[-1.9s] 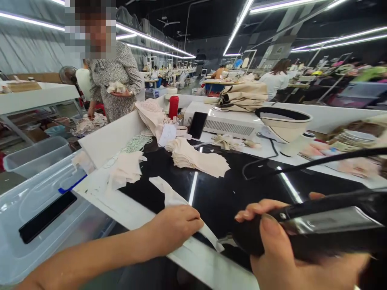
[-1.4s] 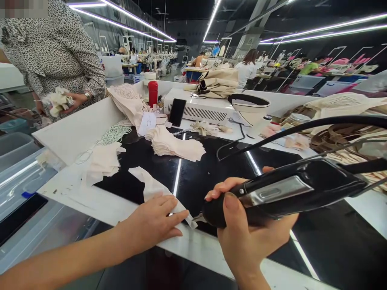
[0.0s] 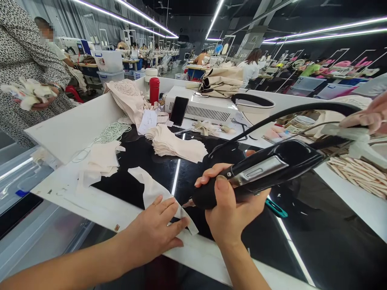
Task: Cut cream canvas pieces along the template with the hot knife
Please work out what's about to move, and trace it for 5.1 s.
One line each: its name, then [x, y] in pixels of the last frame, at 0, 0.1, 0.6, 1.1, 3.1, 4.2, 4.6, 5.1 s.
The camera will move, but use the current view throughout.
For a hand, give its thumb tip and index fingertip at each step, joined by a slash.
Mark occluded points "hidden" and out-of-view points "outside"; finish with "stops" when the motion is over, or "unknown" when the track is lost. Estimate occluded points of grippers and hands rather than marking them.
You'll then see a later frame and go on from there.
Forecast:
black corded hot knife: [257, 173] [257, 173] [254, 171] [248, 169] hidden [263, 194] [295, 210] [318, 194]
cream canvas piece: [157, 192] [157, 191] [157, 192] [156, 191] [157, 197] [157, 197] [167, 194] [175, 206]
left hand: [181, 244]/[187, 218] [182, 244]/[188, 218] [183, 245]/[189, 218] [184, 244]/[189, 218] [106, 246]/[112, 238] [99, 215]/[114, 209] [152, 190]/[165, 195] [167, 203]/[164, 209]

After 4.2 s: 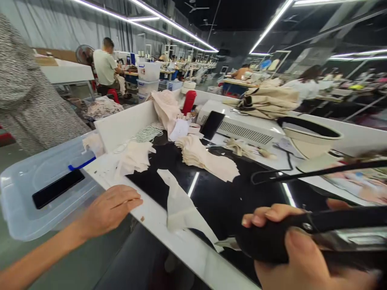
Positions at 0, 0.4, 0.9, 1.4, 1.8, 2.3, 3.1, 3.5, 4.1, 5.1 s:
black corded hot knife: [323, 239] [374, 271] outside [376, 250] [367, 246] [360, 242] [331, 218] [315, 207] [326, 217] [329, 221]
cream canvas piece: [183, 209] [190, 205] [198, 220] [196, 205] [196, 201] [195, 201] [198, 220] [197, 221] [184, 235] [184, 238]
left hand: [129, 203]/[141, 202] [175, 197]/[186, 206] [189, 214]/[185, 219] [212, 243]/[205, 244] [206, 236]/[210, 237] [202, 235]/[209, 237] [201, 234]/[212, 238] [200, 236]/[211, 237] [198, 219]/[200, 220] [185, 231]/[200, 226]
right hand: [276, 216]/[324, 199] [300, 239]/[349, 221] [313, 223]/[370, 213] [285, 219]/[335, 208] [283, 221]/[332, 208] [277, 217]/[325, 206] [263, 197]/[300, 191] [257, 191]/[300, 182] [260, 201]/[297, 192] [260, 201]/[290, 203]

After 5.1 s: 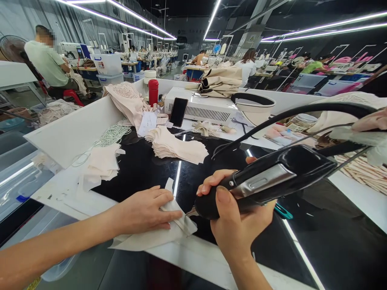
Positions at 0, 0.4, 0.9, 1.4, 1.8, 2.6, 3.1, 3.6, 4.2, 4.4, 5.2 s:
black corded hot knife: [265, 180] [265, 177] [265, 173] [264, 169] [262, 172] [239, 166] [230, 160] [227, 158] [224, 157] [225, 156] [250, 156]
cream canvas piece: [166, 231] [172, 206] [169, 217] [167, 230] [169, 231] [167, 229] [165, 232] [165, 231] [163, 230] [162, 230] [158, 228]
left hand: [168, 223]/[180, 213] [176, 221]/[183, 213] unknown

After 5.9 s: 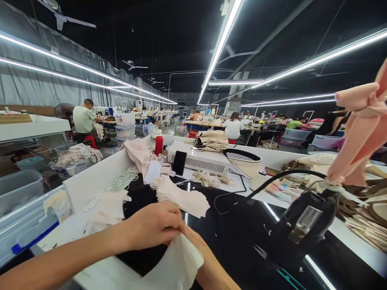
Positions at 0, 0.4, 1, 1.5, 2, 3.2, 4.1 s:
cream canvas piece: [175, 264] [178, 191] [176, 192] [178, 195] stops
cream canvas piece: hidden hidden hidden hidden hidden [111, 208] [148, 253]
left hand: [177, 230]/[183, 236] [162, 177]/[166, 179] [159, 176]/[167, 177] [173, 191]/[177, 191] [172, 192]/[172, 184] [121, 195]/[110, 200] [160, 228]/[150, 237]
right hand: [179, 219]/[168, 232] [189, 191]/[191, 196] [189, 192]/[191, 192] [192, 197]/[189, 195] [192, 200]/[185, 194] [167, 231]/[160, 230] [153, 266]/[154, 274]

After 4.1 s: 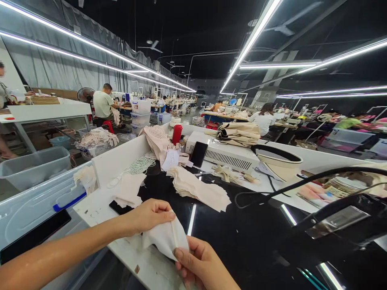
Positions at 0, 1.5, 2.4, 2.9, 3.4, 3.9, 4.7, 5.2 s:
black corded hot knife: [333, 230] [333, 230] [333, 230] [332, 225] [284, 211] [282, 211] [278, 213] [284, 212]
cream canvas piece: [167, 235] [179, 227] [177, 234] [173, 247] [172, 248] [171, 248] [168, 246] [166, 246]
left hand: [181, 216]/[169, 222] [194, 250]/[199, 254] [201, 251]/[205, 257] [207, 266]/[209, 273] [218, 269]/[215, 269] [218, 267]/[216, 269] [208, 262]/[214, 265] [207, 265]/[211, 267]
right hand: [174, 249]/[172, 255] [208, 233]/[203, 235] outside/[201, 280] [288, 228]/[309, 214] [246, 203]/[269, 194] [248, 204]/[265, 193] [242, 207]/[259, 193] [247, 205]/[266, 192]

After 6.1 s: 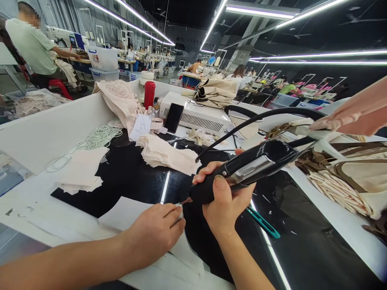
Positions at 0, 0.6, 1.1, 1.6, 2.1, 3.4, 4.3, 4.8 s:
black corded hot knife: [244, 170] [241, 170] [264, 170] [296, 207] [297, 205] [281, 202] [286, 210] [294, 205]
cream canvas piece: [138, 216] [138, 215] [134, 209] [137, 204] stops
left hand: [176, 223]/[180, 221] [179, 222]/[180, 221] [171, 209]/[175, 206] [184, 229]/[187, 225] [182, 233]/[185, 228] [182, 231]/[184, 228] [175, 230]/[179, 227] [174, 234]/[179, 229]
right hand: [211, 170]/[231, 155] [209, 172]/[228, 155] [228, 174]/[244, 166] [261, 213]/[281, 181] [258, 206]/[288, 185] [242, 201]/[267, 191] [246, 210]/[274, 191] [246, 201]/[281, 183]

